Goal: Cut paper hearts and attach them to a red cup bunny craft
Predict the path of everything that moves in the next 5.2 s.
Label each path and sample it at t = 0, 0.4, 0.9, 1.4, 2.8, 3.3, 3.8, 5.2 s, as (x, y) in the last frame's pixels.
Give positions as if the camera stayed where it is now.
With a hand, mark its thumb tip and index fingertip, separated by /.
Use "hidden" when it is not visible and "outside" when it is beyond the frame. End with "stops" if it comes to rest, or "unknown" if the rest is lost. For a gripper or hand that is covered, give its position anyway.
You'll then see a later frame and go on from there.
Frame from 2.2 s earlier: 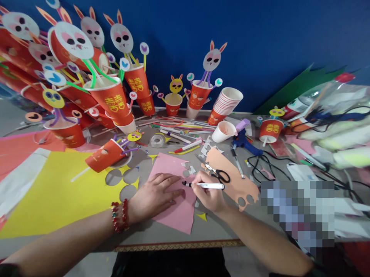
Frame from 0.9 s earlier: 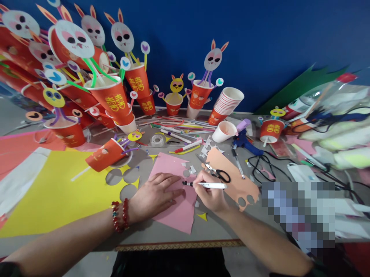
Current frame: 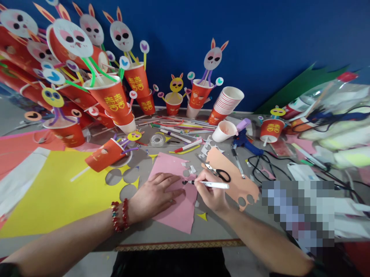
white marker with black tip: (209, 184) (207, 181) (212, 176) (210, 182) stops
right hand: (197, 180)/(199, 187) (196, 178)/(196, 183) (199, 176)/(200, 179) (197, 179)/(197, 182) (197, 178)/(200, 185) stops

